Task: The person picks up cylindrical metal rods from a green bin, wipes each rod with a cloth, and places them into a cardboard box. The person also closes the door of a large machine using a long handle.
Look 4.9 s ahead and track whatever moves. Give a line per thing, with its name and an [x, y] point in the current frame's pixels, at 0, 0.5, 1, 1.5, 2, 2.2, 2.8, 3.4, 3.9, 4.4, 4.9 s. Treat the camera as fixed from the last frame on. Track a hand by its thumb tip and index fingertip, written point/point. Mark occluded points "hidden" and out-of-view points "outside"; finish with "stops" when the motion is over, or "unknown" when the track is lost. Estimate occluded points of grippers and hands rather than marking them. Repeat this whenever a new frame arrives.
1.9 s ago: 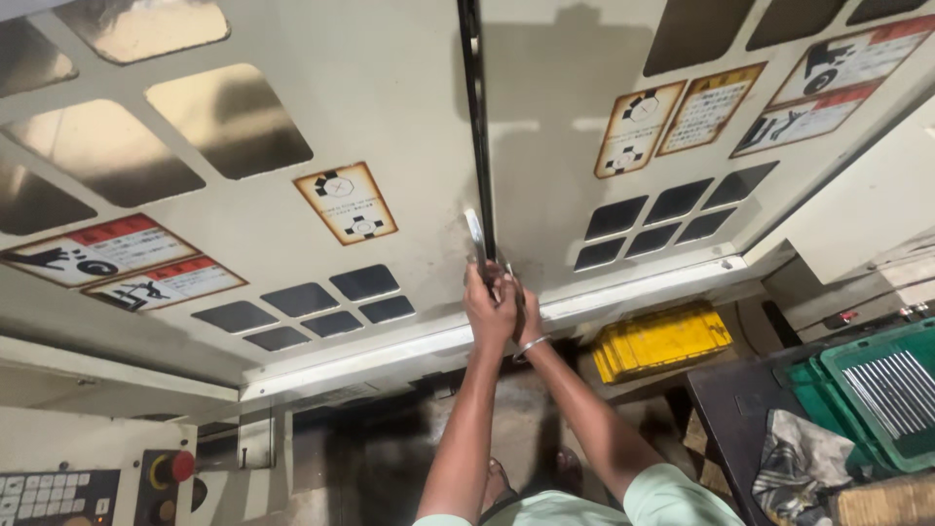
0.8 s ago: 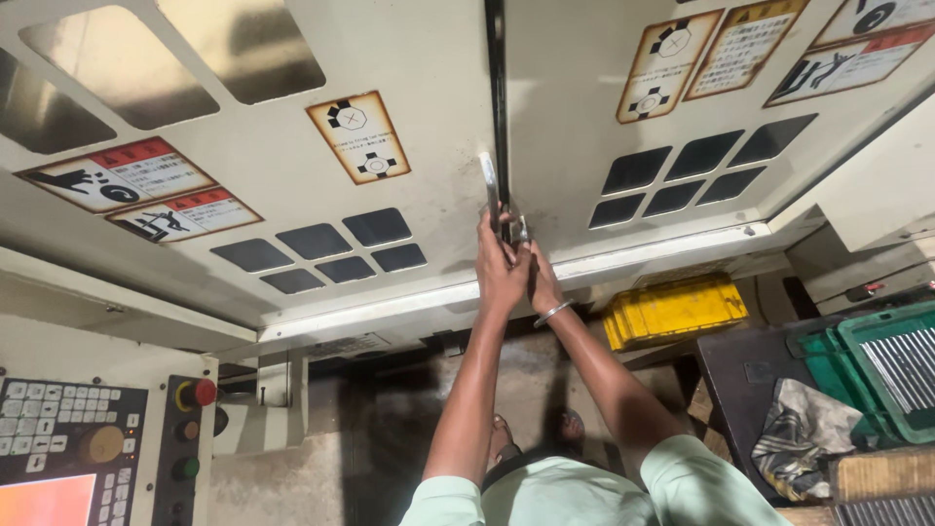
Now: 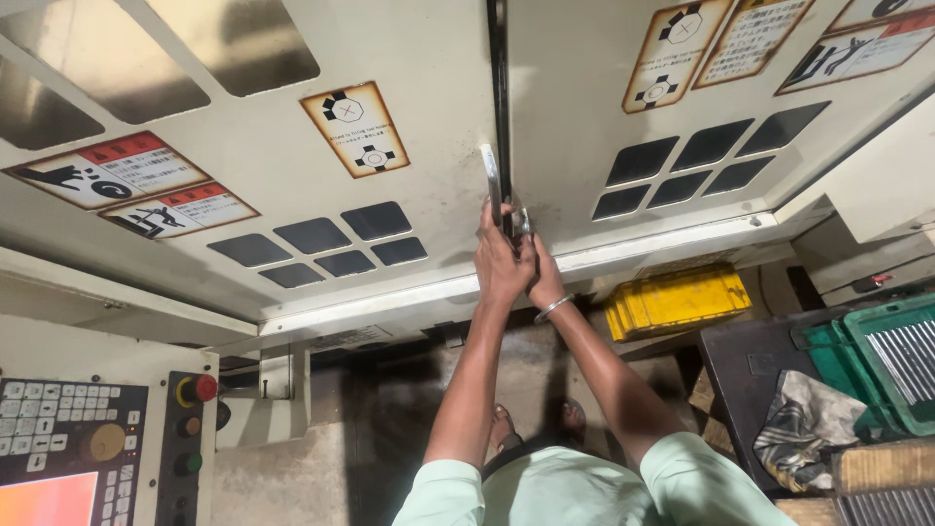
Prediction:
left hand: [526, 239]/[487, 200] [517, 232]/[487, 202] [515, 231]/[491, 206] [518, 232]/[493, 208] stops
right hand: [512, 251]/[516, 234] [512, 255]/[520, 224] [513, 262]/[520, 229] [520, 268]/[524, 232] stops

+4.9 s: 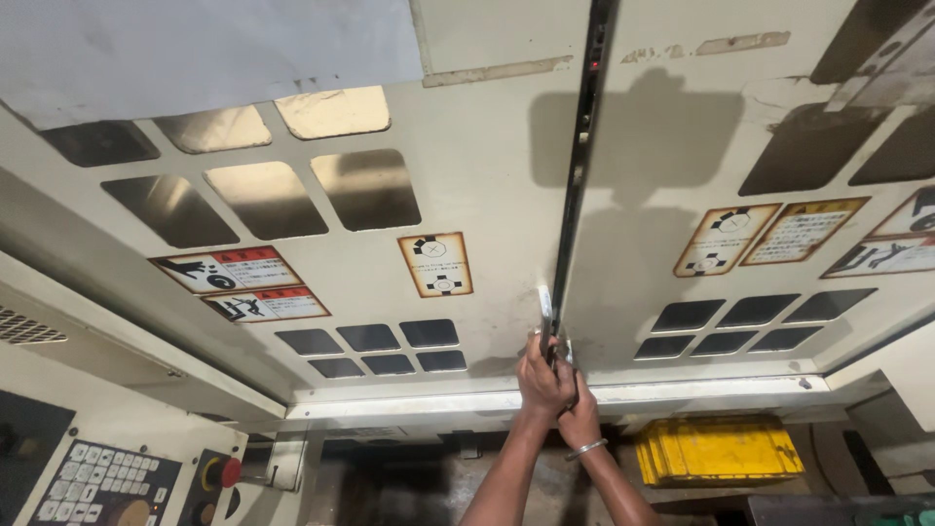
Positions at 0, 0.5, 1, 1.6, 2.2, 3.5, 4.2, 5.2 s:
left hand: [559, 356]/[543, 332] [557, 357]/[541, 332] [558, 358]/[539, 331] [579, 360]/[548, 334] [586, 360]/[554, 336] [579, 365]/[550, 343] [576, 360]/[545, 339] [580, 358]/[550, 333]
right hand: [554, 394]/[561, 364] [552, 392]/[561, 365] [554, 394]/[561, 364] [553, 392]/[566, 367] [553, 394]/[567, 369] [547, 396]/[567, 374] [553, 400]/[560, 375] [587, 418]/[575, 415]

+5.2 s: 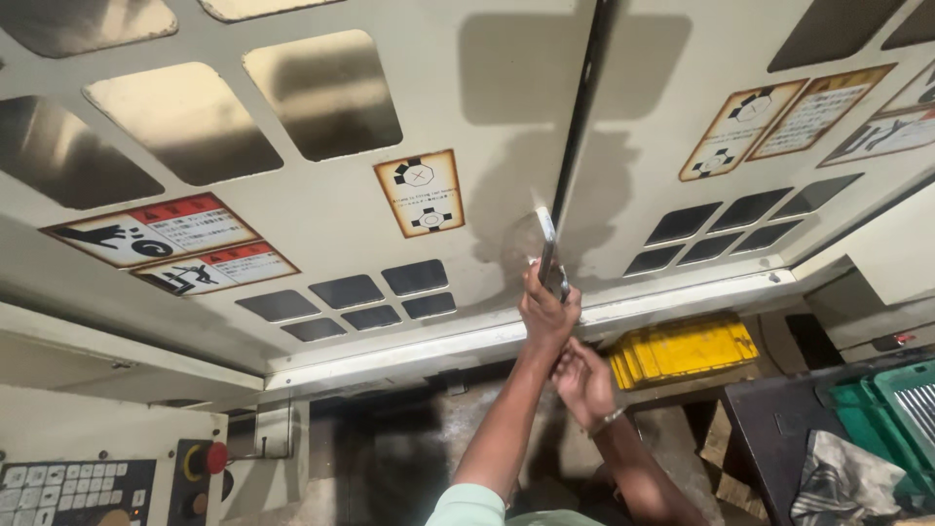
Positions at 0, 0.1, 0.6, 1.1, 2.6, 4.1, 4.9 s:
left hand: [566, 283]/[535, 262] [566, 284]/[532, 263] [562, 286]/[532, 264] [562, 286]/[532, 264] [552, 262]/[514, 245] [546, 283]/[515, 261] [552, 291]/[519, 260]
right hand: [577, 341]/[564, 339] [579, 331]/[572, 329] [562, 351]/[561, 345] [578, 346]/[569, 341] [511, 285]/[510, 255] [524, 283]/[525, 265] [524, 295]/[533, 274]

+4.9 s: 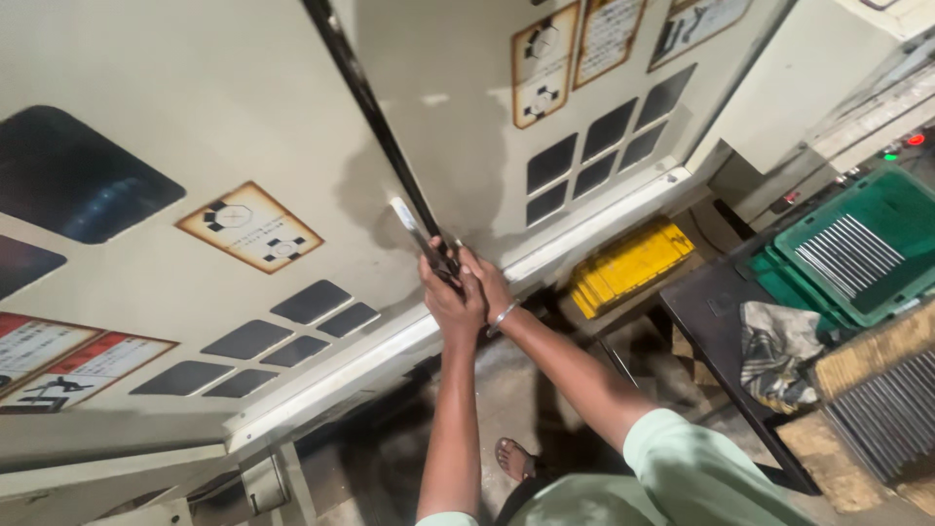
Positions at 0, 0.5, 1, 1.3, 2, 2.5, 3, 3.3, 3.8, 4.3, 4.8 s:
cylindrical steel rod: hidden hidden hidden hidden hidden [838, 404] [846, 431] [861, 436] [858, 437] [847, 441] [848, 438]
cylindrical steel rod: hidden hidden hidden hidden hidden [822, 402] [831, 423] [849, 426] [847, 427] stops
left hand: [465, 264]/[424, 246] [528, 300]/[508, 287] [791, 413]/[788, 394] [798, 456]/[818, 425] [781, 464]/[805, 414] [776, 455]/[798, 414] [797, 418]/[801, 384] [794, 414]/[799, 389] [798, 413]/[803, 392] stops
right hand: [449, 273]/[451, 250] [574, 346]/[571, 322] [828, 428]/[851, 429] [810, 430]/[864, 437] [808, 413]/[848, 404] [828, 412]/[844, 412] [833, 421]/[860, 423] [847, 424]/[872, 419] [839, 425]/[873, 425] stops

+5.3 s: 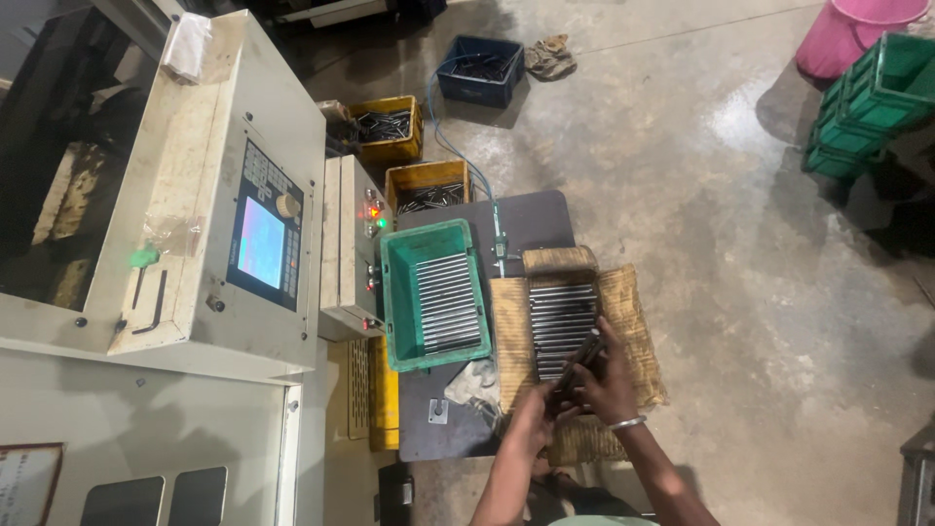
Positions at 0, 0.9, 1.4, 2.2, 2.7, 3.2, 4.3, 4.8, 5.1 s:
cylindrical steel rod: [580, 367] [599, 371] [582, 385] [584, 392] [560, 409] [576, 411] [572, 403] stops
cylindrical steel rod: [574, 364] [593, 366] [576, 381] [577, 389] [543, 429] [552, 426] [552, 407] stops
left hand: [553, 380]/[572, 380] [549, 391]/[557, 382] [560, 400]/[562, 384] [543, 388]/[553, 388] [540, 385]/[548, 381] [559, 401]/[561, 382] [544, 407]/[561, 398] [537, 400]/[556, 391] [550, 372]/[561, 372]
right hand: [577, 368]/[600, 322] [598, 357]/[620, 331] [582, 372]/[585, 358] [579, 381]/[592, 355] [545, 419]/[541, 373] [562, 399]/[563, 362] [566, 408]/[569, 356] stops

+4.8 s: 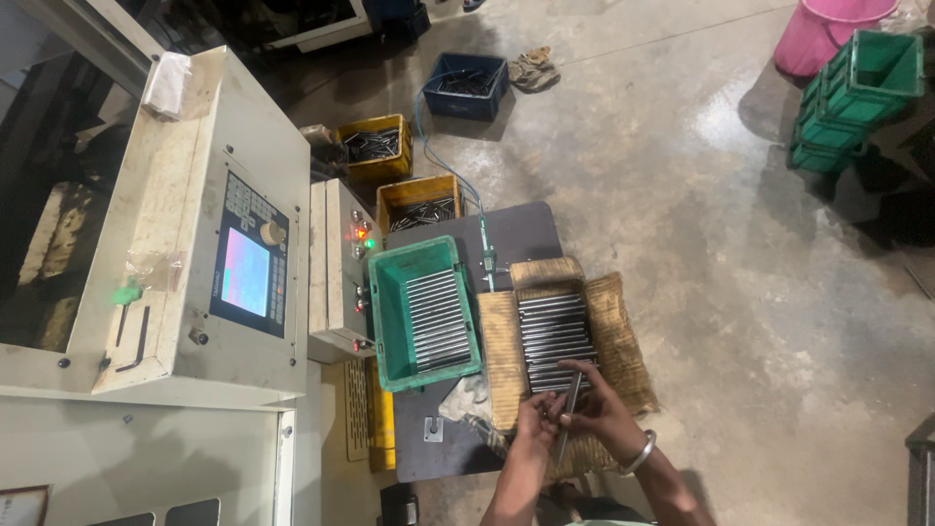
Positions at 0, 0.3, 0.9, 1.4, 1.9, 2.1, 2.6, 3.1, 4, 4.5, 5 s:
cylindrical steel rod: [567, 416] [567, 414] [567, 412] [571, 411] [566, 412] [563, 416] [535, 441] [532, 458] outside outside outside
cylindrical steel rod: [545, 416] [545, 415] [545, 414] [547, 412] [544, 413] [541, 417] [512, 441] [497, 499] hidden hidden hidden
left hand: [531, 413]/[551, 402] [545, 383]/[556, 383] [544, 382]/[555, 382] [545, 381]/[563, 376] [544, 380]/[556, 379] [538, 384]/[553, 381] [510, 411]/[519, 409] [482, 451]/[490, 453] outside unknown
right hand: [563, 420]/[564, 366] [560, 419]/[564, 365] [561, 418]/[562, 364] [563, 415]/[566, 363] [560, 417]/[562, 364] [555, 421]/[556, 365] [527, 445]/[522, 386] [524, 454]/[525, 408] outside/[408, 520] outside outside

